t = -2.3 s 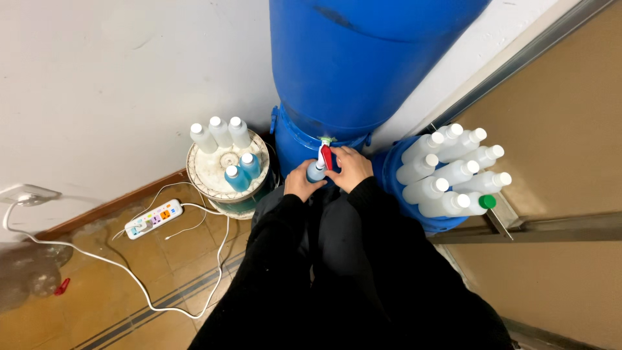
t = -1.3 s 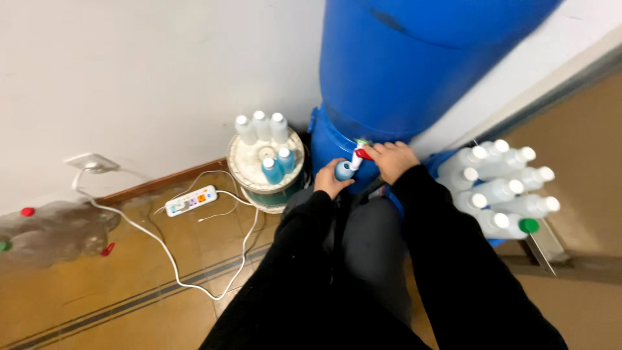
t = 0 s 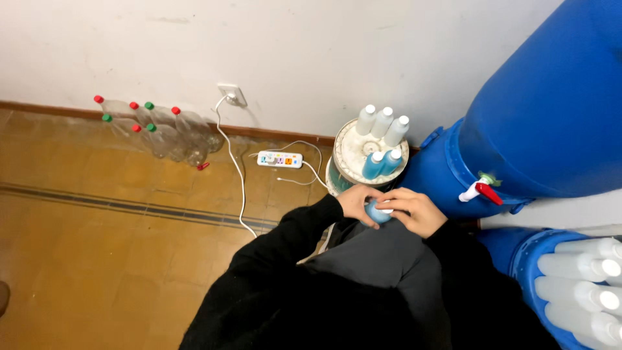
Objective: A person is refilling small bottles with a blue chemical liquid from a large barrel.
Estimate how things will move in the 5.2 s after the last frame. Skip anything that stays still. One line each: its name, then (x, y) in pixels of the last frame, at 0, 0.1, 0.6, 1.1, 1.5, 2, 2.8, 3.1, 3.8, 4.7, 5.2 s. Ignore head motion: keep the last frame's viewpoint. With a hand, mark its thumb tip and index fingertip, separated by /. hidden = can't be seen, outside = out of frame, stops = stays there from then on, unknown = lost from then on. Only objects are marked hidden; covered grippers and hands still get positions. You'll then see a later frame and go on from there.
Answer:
small plastic bottle: (377, 211) (373, 212) (359, 215) (356, 218) (359, 215) (345, 205) (355, 156) stops
small plastic bottle: (397, 131) (397, 131) (397, 131) (397, 131) (397, 131) (397, 131) (397, 131) (397, 134) (431, 193) (449, 317) (442, 184)
white bottle cap: (386, 209) (382, 210) (370, 208) (369, 212) (364, 207) (352, 197) (360, 152) (361, 150) stops
white bottle cap: (403, 121) (403, 121) (403, 121) (403, 121) (403, 121) (403, 121) (403, 121) (413, 137) (447, 196) (502, 323) (547, 276)
left hand: (379, 233)/(382, 209) (373, 234)/(373, 209) (356, 233)/(363, 207) (352, 237)/(365, 220) (352, 228)/(366, 211) (341, 221)/(357, 202) (360, 169)/(366, 146) (363, 165)/(367, 144) (432, 209)/(423, 173) (453, 313)/(480, 337) (455, 206)/(451, 176)
right hand: (389, 213)/(378, 208) (385, 213)/(372, 209) (371, 214)/(362, 207) (369, 215)/(357, 210) (347, 206)/(360, 201) (348, 205)/(348, 199) (370, 145)/(376, 129) (397, 132)/(402, 119) (436, 195)/(451, 193) (504, 332)/(493, 314) (530, 254)/(524, 261)

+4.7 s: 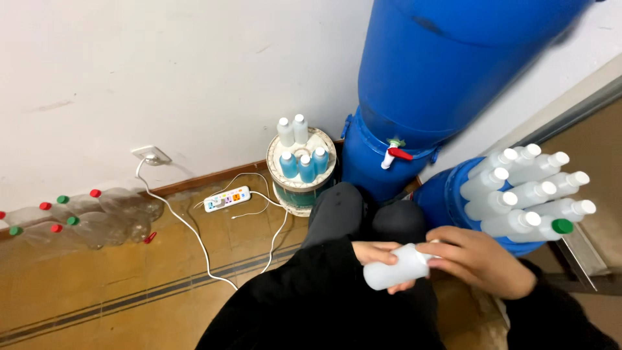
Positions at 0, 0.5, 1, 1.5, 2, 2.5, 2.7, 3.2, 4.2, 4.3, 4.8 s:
small plastic bottle: (397, 267) (360, 160) (377, 171) stops
white bottle cap: (431, 251) (453, 199) hidden hidden hidden hidden hidden hidden hidden hidden hidden
left hand: (394, 261)/(425, 272) (376, 174)/(364, 150) (379, 183)/(374, 163) (385, 187)/(381, 165) stops
right hand: (436, 257)/(425, 248) (435, 187)/(434, 194) (394, 153)/(411, 154) (388, 159)/(406, 167) (401, 179)/(404, 186) (391, 207)/(395, 204) (391, 210)/(395, 206) (391, 213)/(394, 208) (383, 215)/(388, 214) stops

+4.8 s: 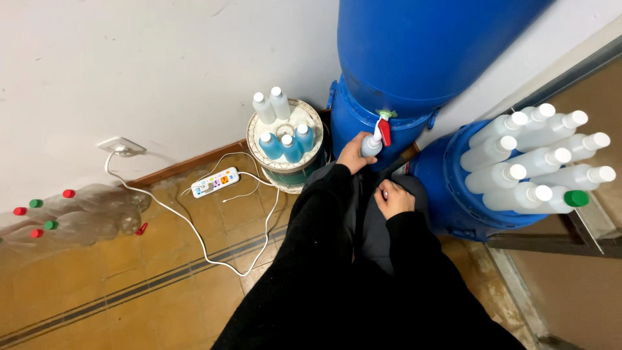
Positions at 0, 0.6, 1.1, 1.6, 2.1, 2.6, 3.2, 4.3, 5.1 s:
small plastic bottle: (371, 146) (370, 149) (370, 149) (371, 149) (371, 148) (372, 149) (372, 148) (374, 150) (353, 151)
left hand: (378, 161)/(373, 136) (375, 164)/(371, 139) (375, 165)/(372, 140) (376, 165)/(372, 140) (376, 165)/(373, 139) (377, 165)/(374, 140) (376, 164)/(374, 138) (377, 166)/(377, 140) (359, 163)/(350, 139)
right hand: (376, 191)/(381, 191) (376, 191)/(381, 191) (377, 191)/(381, 191) (377, 191)/(382, 192) (378, 192)/(383, 192) (378, 193)/(383, 193) (380, 190)/(384, 190) (387, 144)/(396, 135) (392, 152)/(390, 138)

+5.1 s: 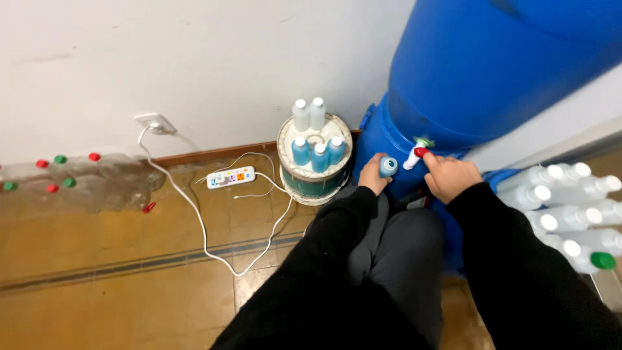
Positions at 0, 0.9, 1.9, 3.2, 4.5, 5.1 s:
small plastic bottle: (387, 167) (311, 190) (305, 136) (342, 125) stops
small plastic bottle: (317, 114) (317, 114) (317, 114) (325, 90) (412, 246) (385, 162)
white bottle cap: hidden (312, 182) (306, 129) hidden (348, 113) (348, 113)
white bottle cap: (318, 102) (318, 102) (318, 102) (318, 77) (449, 228) hidden
left hand: (391, 179)/(386, 155) (317, 207)/(312, 175) (310, 148)/(302, 116) (331, 105)/(323, 67) (422, 253)/(442, 259) (402, 180)/(397, 156)
right hand: (429, 173)/(430, 160) (306, 192)/(301, 181) (305, 135)/(302, 117) (343, 101)/(345, 89) (435, 224)/(449, 227) (454, 168)/(456, 169)

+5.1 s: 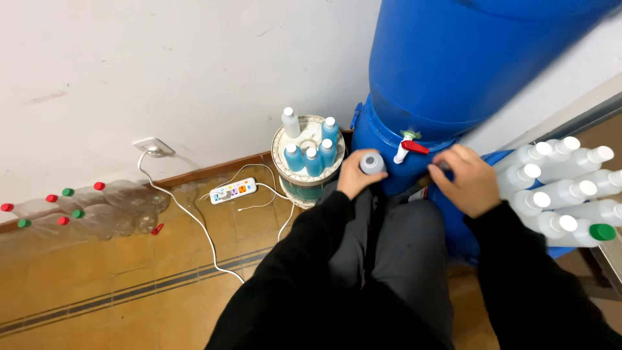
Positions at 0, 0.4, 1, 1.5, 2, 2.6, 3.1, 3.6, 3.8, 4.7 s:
small plastic bottle: (371, 164) (382, 171) (391, 168) stops
red tap handle: (415, 147) (409, 147) stops
right hand: (434, 164)/(437, 165) (404, 153)/(422, 147) (399, 151)/(421, 159) (399, 148)/(410, 164) (399, 146)/(408, 166) (398, 145)/(400, 173) (394, 156)/(409, 165) (398, 163)/(413, 145) (394, 165)/(414, 148) (396, 159)/(415, 155)

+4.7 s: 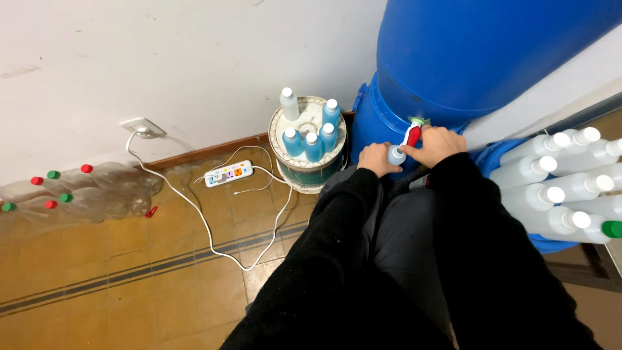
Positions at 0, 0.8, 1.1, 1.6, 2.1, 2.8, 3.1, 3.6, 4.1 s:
small plastic bottle: (397, 155) (396, 155) (395, 155) (395, 155) (395, 155) (396, 156) (384, 150) (337, 157) (290, 170)
white bottle cap: hidden hidden hidden hidden hidden hidden hidden (338, 146) (287, 155)
left hand: (402, 171)/(391, 150) (401, 172)/(391, 150) (401, 171)/(391, 151) (401, 171)/(391, 150) (401, 171)/(391, 151) (401, 172)/(391, 151) (392, 165)/(380, 146) (345, 172)/(329, 150) (298, 185)/(286, 166)
right hand: (402, 147)/(423, 143) (402, 149)/(422, 145) (404, 148)/(421, 144) (403, 148)/(420, 143) (404, 147)/(420, 144) (426, 148)/(423, 132) (422, 142)/(417, 127) (340, 151)/(328, 142) (281, 152)/(286, 145)

